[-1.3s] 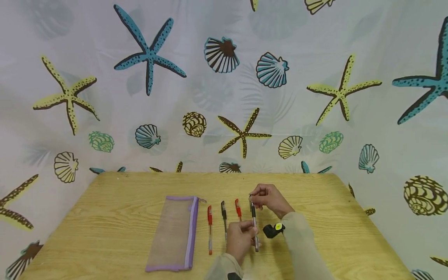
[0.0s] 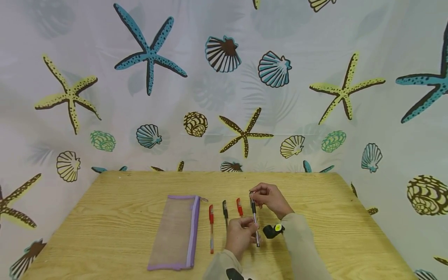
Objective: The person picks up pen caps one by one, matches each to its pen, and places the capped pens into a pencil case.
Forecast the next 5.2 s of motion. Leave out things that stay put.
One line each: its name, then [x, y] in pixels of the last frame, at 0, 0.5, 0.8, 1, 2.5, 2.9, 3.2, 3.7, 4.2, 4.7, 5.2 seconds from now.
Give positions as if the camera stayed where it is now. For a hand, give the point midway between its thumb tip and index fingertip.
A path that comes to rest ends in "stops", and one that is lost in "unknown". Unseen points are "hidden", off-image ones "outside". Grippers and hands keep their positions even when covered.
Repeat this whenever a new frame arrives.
left hand: [257, 217] [257, 218] [257, 219] [257, 220] [256, 218] [256, 218] [256, 219] [256, 219] [256, 219] [255, 218] [248, 213]

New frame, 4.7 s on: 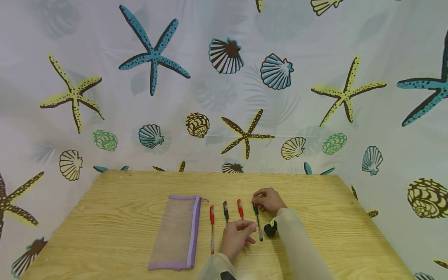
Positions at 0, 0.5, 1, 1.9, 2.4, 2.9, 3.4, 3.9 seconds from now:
left hand: [256, 219] [249, 214] [235, 207] [216, 201] [205, 203] [199, 205] [198, 209] [199, 214]
right hand: [253, 195] [253, 195] [254, 195] [253, 193] [247, 193] [239, 196] [232, 200] [229, 202]

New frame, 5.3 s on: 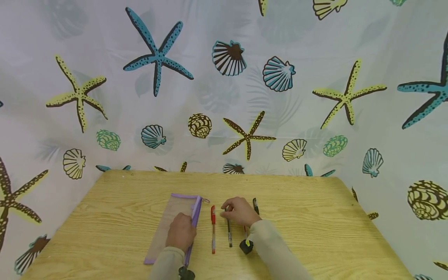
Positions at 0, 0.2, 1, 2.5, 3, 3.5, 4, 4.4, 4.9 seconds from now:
right hand: [222, 208] [221, 209] [217, 218] [215, 218] [215, 218] [214, 219] [212, 217] [211, 217] [209, 214]

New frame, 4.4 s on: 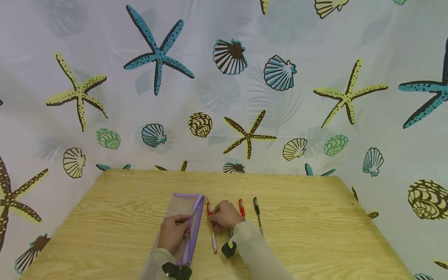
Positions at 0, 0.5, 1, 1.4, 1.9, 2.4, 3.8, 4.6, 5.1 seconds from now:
red gel pen: [211, 228] [209, 225] [206, 225] [201, 224] [199, 223] [197, 221] [176, 211] stops
right hand: [212, 217] [209, 214] [206, 213] [202, 212] [200, 211] [198, 209] [201, 206] [213, 202] [219, 202]

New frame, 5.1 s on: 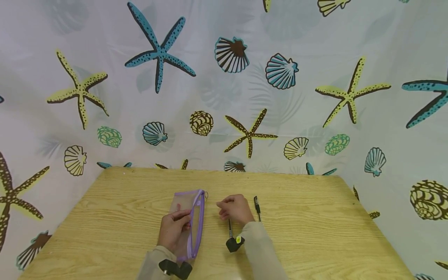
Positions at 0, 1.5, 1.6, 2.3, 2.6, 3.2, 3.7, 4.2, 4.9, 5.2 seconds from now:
right hand: [220, 201] [229, 207] [230, 207] [229, 211] [229, 212] [228, 211] [229, 207] [227, 206] stops

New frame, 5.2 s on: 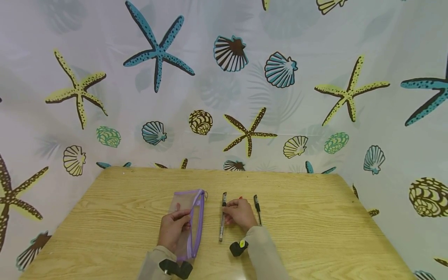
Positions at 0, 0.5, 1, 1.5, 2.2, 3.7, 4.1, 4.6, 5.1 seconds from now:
black gel pen: [223, 217] [218, 219] [212, 220] [207, 221] [202, 221] [180, 208] stops
right hand: [224, 204] [220, 206] [215, 207] [210, 207] [204, 207] stops

